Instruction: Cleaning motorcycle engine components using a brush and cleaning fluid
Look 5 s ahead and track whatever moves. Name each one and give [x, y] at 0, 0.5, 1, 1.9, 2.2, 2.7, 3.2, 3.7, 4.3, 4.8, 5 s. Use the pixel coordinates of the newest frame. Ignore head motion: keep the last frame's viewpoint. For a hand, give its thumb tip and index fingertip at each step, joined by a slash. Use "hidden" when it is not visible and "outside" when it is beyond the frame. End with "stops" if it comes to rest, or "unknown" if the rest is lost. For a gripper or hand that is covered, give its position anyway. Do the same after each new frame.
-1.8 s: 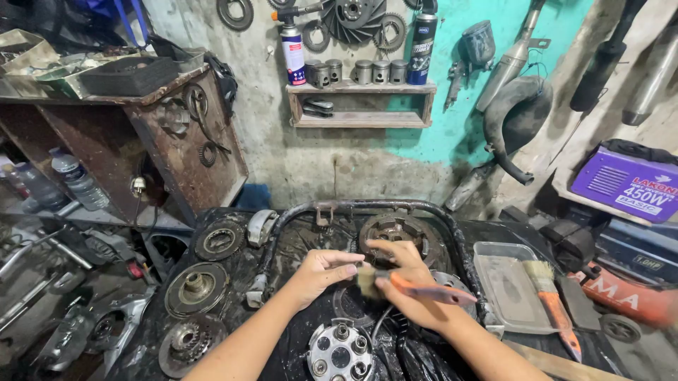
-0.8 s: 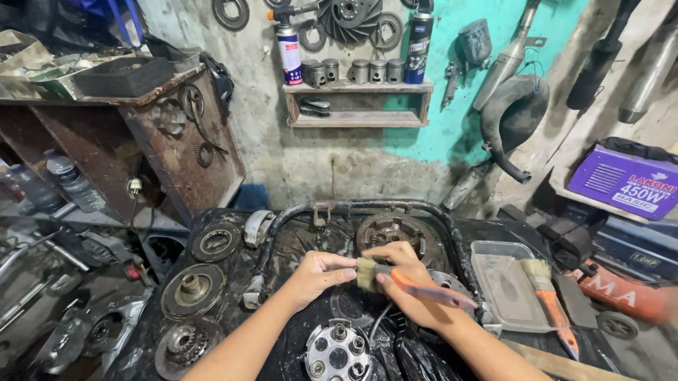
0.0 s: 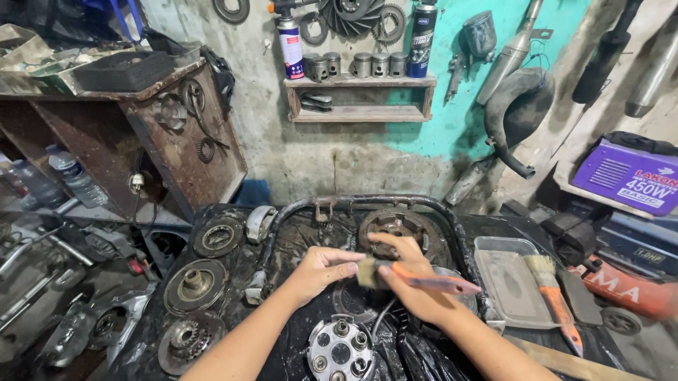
right hand: [382, 267]/[370, 241] [379, 272]/[368, 239] [385, 264]/[374, 237] [382, 270]/[385, 299] [378, 276]/[365, 248] [382, 268]/[372, 243] [378, 273]/[367, 279] [380, 267]/[378, 281] [389, 259]/[380, 274] [378, 279]/[368, 274] [386, 268]/[370, 254]

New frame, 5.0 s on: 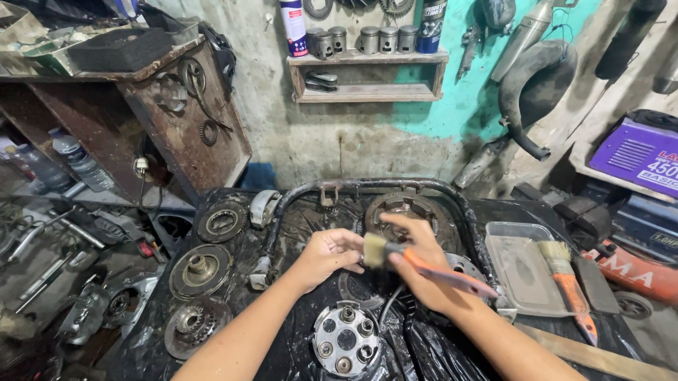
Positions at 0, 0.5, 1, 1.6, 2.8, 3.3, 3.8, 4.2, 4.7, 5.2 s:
small metal clutch spring: [363, 250] [362, 252] [361, 251] [356, 252] [308, 257] hidden hidden hidden [328, 323] [328, 323]
left hand: [361, 257]/[366, 247] [362, 253]/[361, 231] [362, 254]/[362, 227] [361, 252]/[363, 225] [341, 276]/[327, 266] [323, 309]/[338, 312] [330, 314]/[333, 320] [335, 312]/[328, 306] [353, 237]/[359, 222] [349, 242]/[351, 222]
right hand: [393, 256]/[376, 241] [395, 246]/[388, 253] [393, 250]/[382, 226] [392, 252]/[376, 239] [399, 246]/[384, 249] [393, 249]/[379, 240] [392, 250]/[380, 251] [391, 250]/[398, 270] [401, 245]/[400, 261] [407, 242]/[400, 254]

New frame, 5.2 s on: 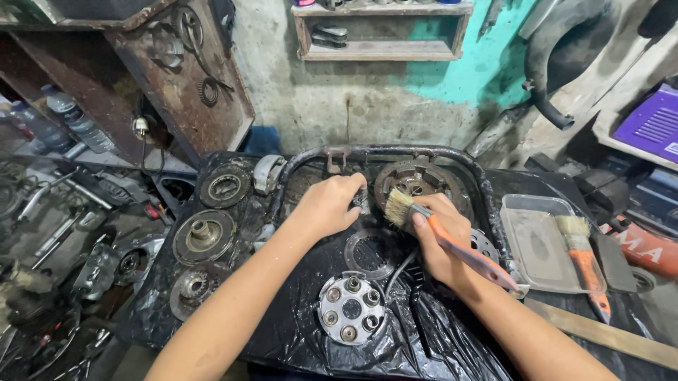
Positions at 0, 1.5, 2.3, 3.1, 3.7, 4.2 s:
paintbrush with orange and grey handle: [443, 237] [421, 242] [421, 251] [418, 261] [417, 248] [420, 242]
small metal clutch spring: [358, 198] [370, 207] hidden [373, 218] hidden hidden
left hand: [357, 211]/[359, 191] [367, 210]/[372, 195] [370, 216]/[376, 205] [370, 218]/[374, 192] stops
right hand: [419, 214]/[411, 226] [393, 223]/[414, 235] [386, 236]/[403, 242] [381, 250]/[401, 254] [384, 234]/[406, 242] [391, 226]/[414, 236]

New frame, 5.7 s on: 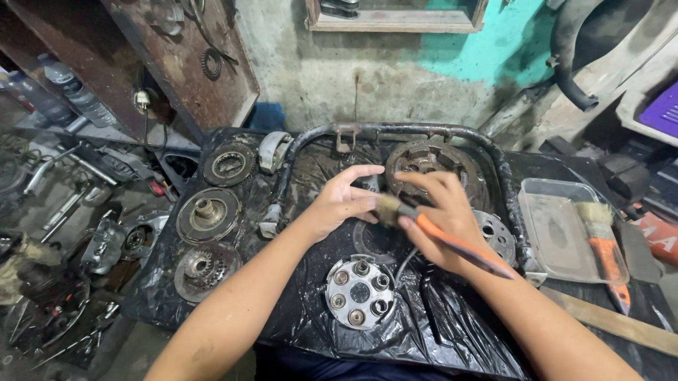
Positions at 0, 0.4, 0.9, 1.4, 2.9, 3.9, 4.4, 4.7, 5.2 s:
paintbrush with orange and grey handle: [438, 233] [433, 240] [435, 239] [444, 224] [425, 239] [424, 240] [452, 231] [445, 225] [450, 230]
left hand: [379, 203]/[383, 170] [380, 203]/[382, 170] [377, 197]/[381, 171] [378, 197]/[381, 188] [377, 188]/[385, 190] [376, 187]/[383, 191] [394, 215]/[388, 200] [390, 207]/[389, 196] [381, 199]/[387, 194]
right hand: [400, 218]/[423, 228] [393, 230]/[411, 236] [395, 226]/[412, 234] [409, 205]/[427, 222] [391, 225]/[407, 219] [389, 230]/[403, 225] [417, 216]/[431, 226] [414, 204]/[435, 223] [413, 215]/[430, 227]

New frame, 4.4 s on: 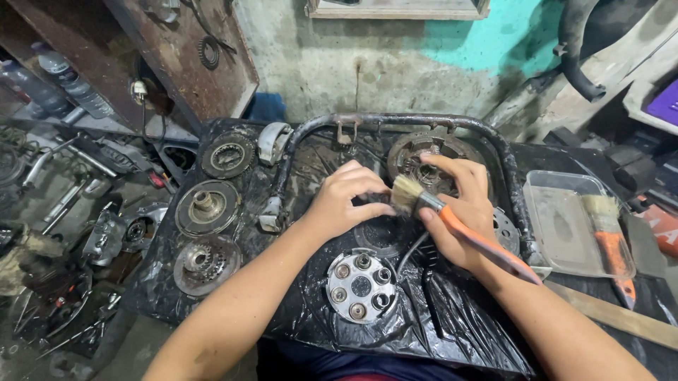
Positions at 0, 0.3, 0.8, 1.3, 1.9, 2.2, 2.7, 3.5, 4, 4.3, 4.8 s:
left hand: [397, 207]/[391, 192] [393, 199]/[392, 188] [384, 191]/[390, 186] [388, 195]/[391, 187] [385, 200]/[383, 179] [387, 204]/[384, 181] [388, 211]/[388, 190] [390, 201]/[392, 183] [390, 209]/[397, 192] [383, 205]/[396, 191] [387, 200]/[402, 187]
right hand: [421, 209]/[435, 219] [417, 196]/[439, 216] [416, 208]/[434, 220] [418, 194]/[436, 211] [418, 200]/[430, 211] [425, 202]/[432, 216] [409, 210]/[414, 213] [423, 199]/[414, 192] [399, 222]/[400, 179] [396, 214]/[398, 174] [407, 202]/[403, 185]

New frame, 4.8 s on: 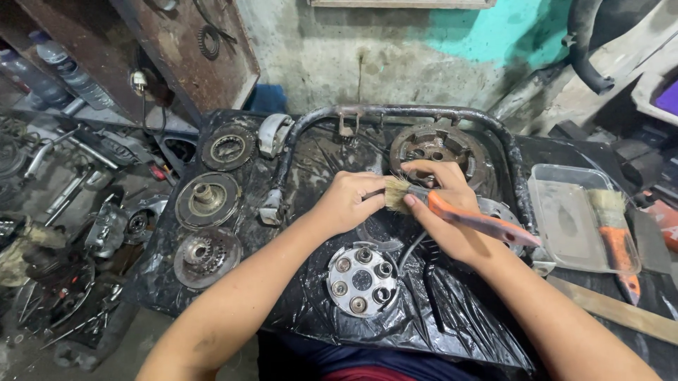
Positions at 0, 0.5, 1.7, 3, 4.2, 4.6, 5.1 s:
left hand: [388, 193]/[403, 180] [389, 192]/[392, 176] [386, 192]/[387, 176] [391, 198]/[394, 190] [390, 193]/[400, 188] [391, 196]/[397, 192] [384, 189]/[392, 190]
right hand: [409, 196]/[405, 178] [419, 184]/[420, 196] [415, 187]/[434, 201] [415, 195]/[435, 209] [411, 201]/[416, 209] [411, 208]/[430, 222] [410, 205]/[430, 220]

